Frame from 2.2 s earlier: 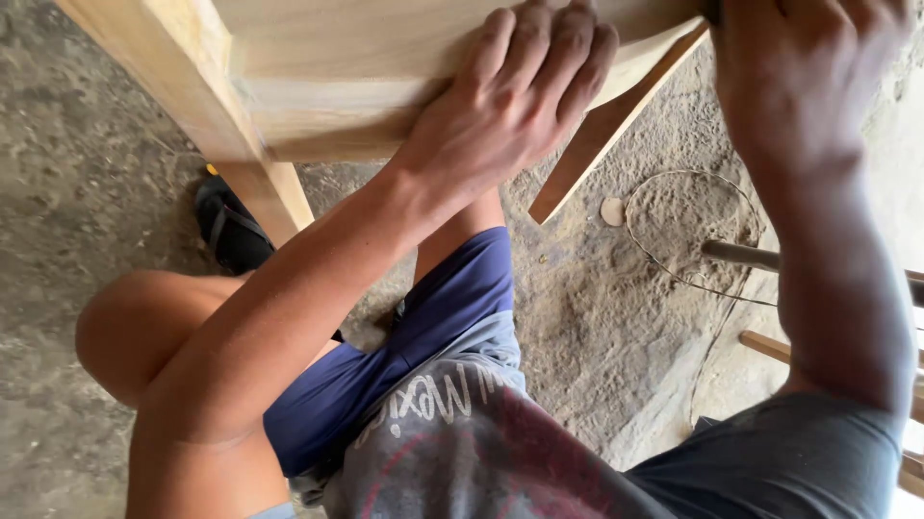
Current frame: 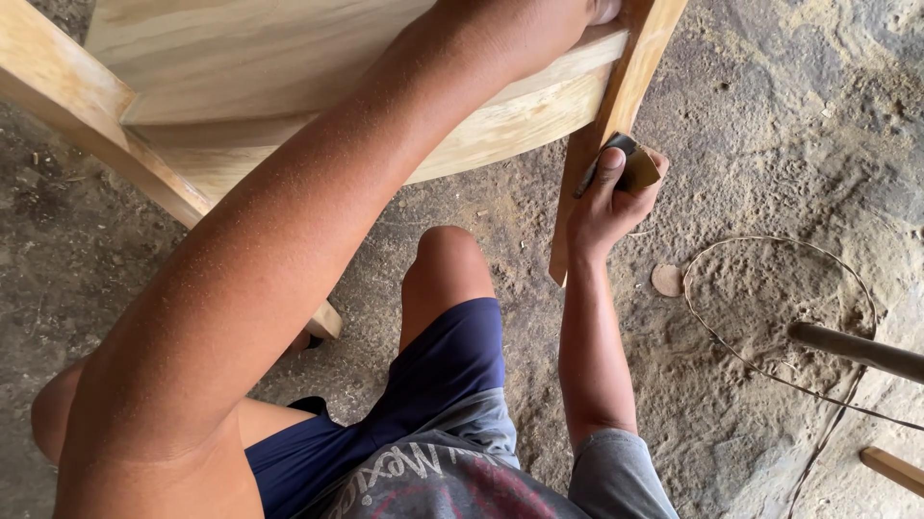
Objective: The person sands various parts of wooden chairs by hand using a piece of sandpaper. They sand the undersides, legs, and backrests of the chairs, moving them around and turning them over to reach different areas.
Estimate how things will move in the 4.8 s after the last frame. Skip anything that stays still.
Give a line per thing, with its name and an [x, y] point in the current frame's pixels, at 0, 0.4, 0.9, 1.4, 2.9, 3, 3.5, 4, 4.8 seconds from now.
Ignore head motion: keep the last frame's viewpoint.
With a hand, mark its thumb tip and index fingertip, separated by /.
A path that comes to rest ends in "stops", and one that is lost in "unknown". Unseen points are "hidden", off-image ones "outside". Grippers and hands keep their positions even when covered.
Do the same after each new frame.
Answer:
pale sanded wooden chair: hidden [317, 68] [317, 73] [331, 84] [342, 111] [331, 108] [335, 103] [353, 169] [348, 193]
folded piece of sandpaper: [625, 163] [627, 173] [624, 175] [628, 177] [601, 54] [567, 34] [587, 37] [633, 152] [604, 152]
right hand: [614, 155]/[612, 167] [613, 164]/[609, 176] [612, 167]/[610, 183] [617, 168]/[614, 178] [593, 6]/[635, 58] outside/[625, 43] outside/[642, 26] [629, 151]/[644, 146] [622, 151]/[627, 147]

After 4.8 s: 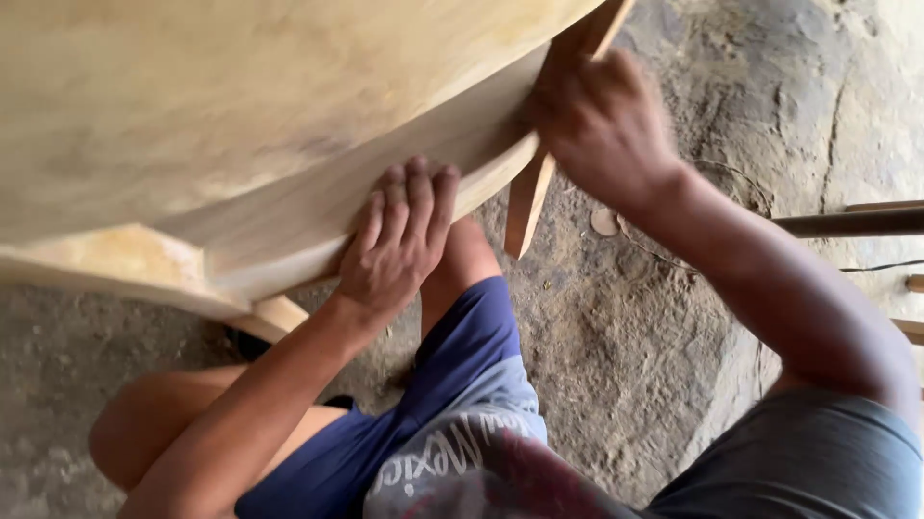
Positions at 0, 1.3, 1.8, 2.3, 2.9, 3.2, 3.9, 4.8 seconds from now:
pale sanded wooden chair: [339, 195] [324, 188] [315, 150] [332, 143] [329, 152] [331, 152] [316, 147] [317, 44]
folded piece of sandpaper: [534, 110] [576, 107] [601, 122] [561, 134] [551, 129] [559, 130] [571, 109] [493, 146]
left hand: [432, 212]/[440, 167] [433, 197]/[430, 157] [419, 180]/[424, 140] [419, 184]/[429, 140] [421, 179]/[427, 138] [424, 182]/[432, 142] [419, 180]/[421, 140] [401, 173]/[394, 86]
right hand: [547, 105]/[550, 101] [571, 103]/[592, 112] [585, 89]/[589, 99] [550, 97]/[555, 103] [541, 87]/[553, 99] [552, 90]/[560, 106] [556, 76]/[561, 90] [492, 135]/[507, 110]

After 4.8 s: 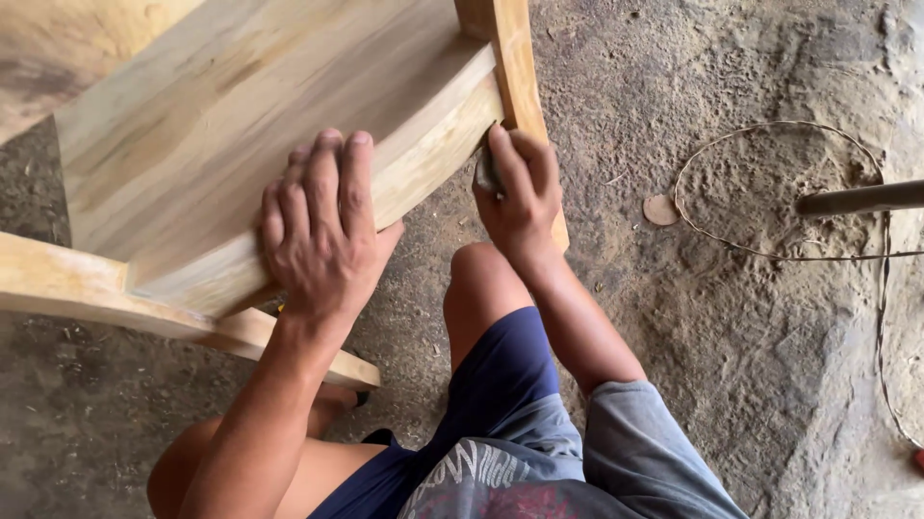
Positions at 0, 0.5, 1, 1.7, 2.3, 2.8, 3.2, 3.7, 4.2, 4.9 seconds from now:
pale sanded wooden chair: [274, 108] [276, 119] [280, 125] [259, 117] [235, 117] [224, 91] [258, 170] [276, 192] [247, 152] [271, 148]
folded piece of sandpaper: [488, 170] [493, 172] [490, 139] [486, 142] [441, 125] [538, 102] [541, 90] [538, 145] [534, 110] [563, 117]
left hand: [397, 212]/[352, 139] [395, 211]/[355, 153] [380, 212]/[361, 157] [381, 198]/[347, 137] [374, 183]/[329, 111] [382, 176]/[329, 105] [381, 200]/[372, 161] [403, 204]/[380, 167] [379, 177]/[358, 133] [405, 185]/[372, 151]
right hand: [488, 157]/[496, 130] [490, 156]/[500, 131] [508, 142]/[507, 96] [488, 119]/[493, 82] [460, 124]/[454, 81] [514, 79]/[534, 60] [517, 63]/[527, 64] [515, 106]/[528, 110] [514, 82]/[530, 104] [526, 93]/[548, 85]

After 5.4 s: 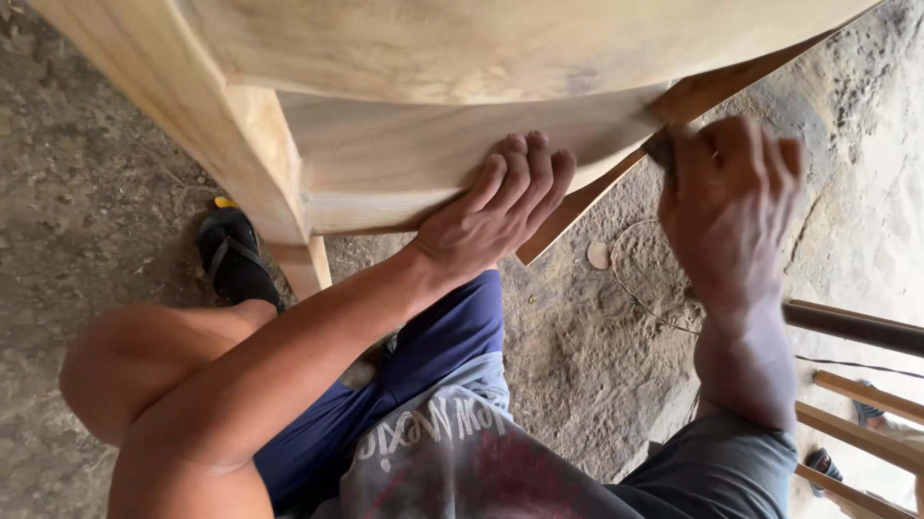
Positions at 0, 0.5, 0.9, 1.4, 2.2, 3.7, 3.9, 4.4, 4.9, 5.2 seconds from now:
pale sanded wooden chair: [440, 130] [449, 103] [436, 104] [435, 103] [455, 24] hidden hidden [765, 306] [646, 460] [684, 476]
folded piece of sandpaper: [661, 150] [691, 117] [660, 69] [646, 80] [652, 192] [873, 160] hidden hidden outside hidden
left hand: [539, 177]/[551, 147] [534, 152]/[554, 126] [533, 142]/[550, 114] [533, 149]/[555, 120] [509, 106]/[541, 72] unknown
right hand: [672, 139]/[685, 128] [720, 119]/[732, 123] [692, 56]/[699, 96] [668, 56]/[676, 83] [629, 152]/[634, 173] [661, 239]/[658, 219] outside outside outside outside

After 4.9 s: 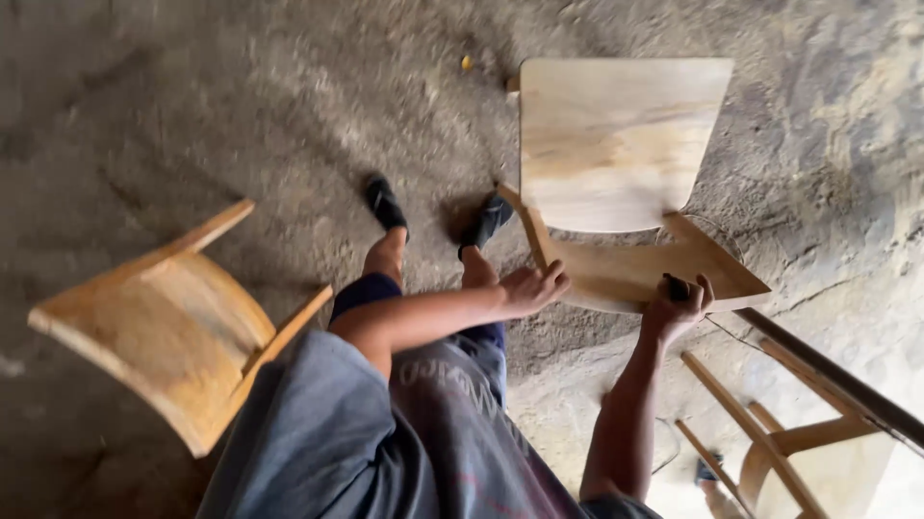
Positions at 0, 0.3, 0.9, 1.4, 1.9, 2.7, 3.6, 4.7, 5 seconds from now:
pale sanded wooden chair: [614, 187] [621, 199] [601, 196] [570, 156] [517, 166] hidden hidden hidden hidden
folded piece of sandpaper: [677, 288] [692, 313] [631, 288] [630, 242] [520, 222] [6, 391] outside hidden hidden
left hand: [553, 299]/[558, 289] [584, 329]/[592, 314] [564, 302]/[579, 284] [283, 266]/[268, 243] [270, 262]/[263, 242] [72, 368]/[73, 367] outside outside outside
right hand: [669, 281]/[679, 282] [689, 286]/[697, 286] [637, 262]/[640, 265] [649, 211]/[648, 213] [513, 176]/[521, 165] [123, 186]/[102, 152] outside outside outside

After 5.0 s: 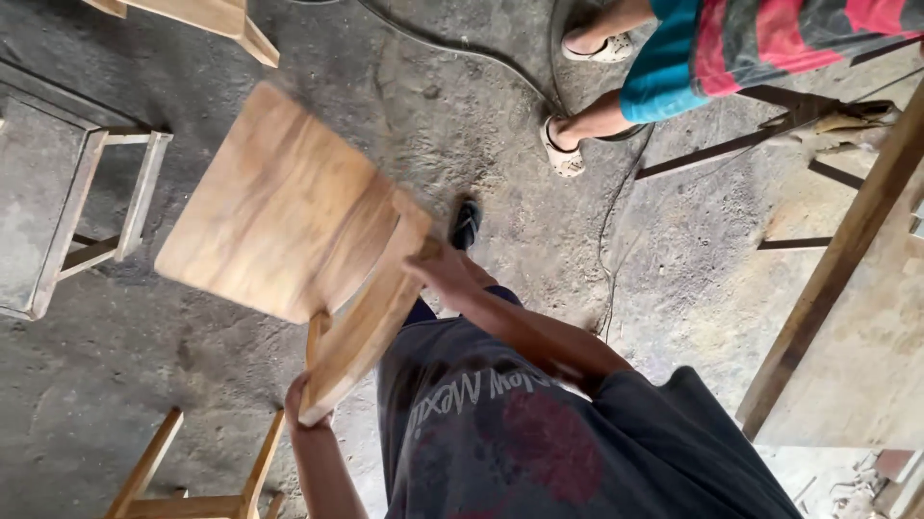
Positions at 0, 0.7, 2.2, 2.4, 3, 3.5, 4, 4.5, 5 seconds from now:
wooden chair with reddish grain: [303, 238] [279, 251] [264, 275] stops
long gray air hose: [484, 55] [484, 55] [488, 76] [488, 87] [424, 4] outside outside outside outside
left hand: [307, 367]/[323, 359] [335, 301]/[333, 300] [530, 80]/[541, 56] [514, 94]/[518, 86] [375, 20]/outside outside outside outside [254, 209]/[268, 191]
right hand: [407, 260]/[412, 245] [471, 127]/[475, 116] [501, 74]/[510, 69] [496, 87]/[505, 84] outside outside outside outside outside

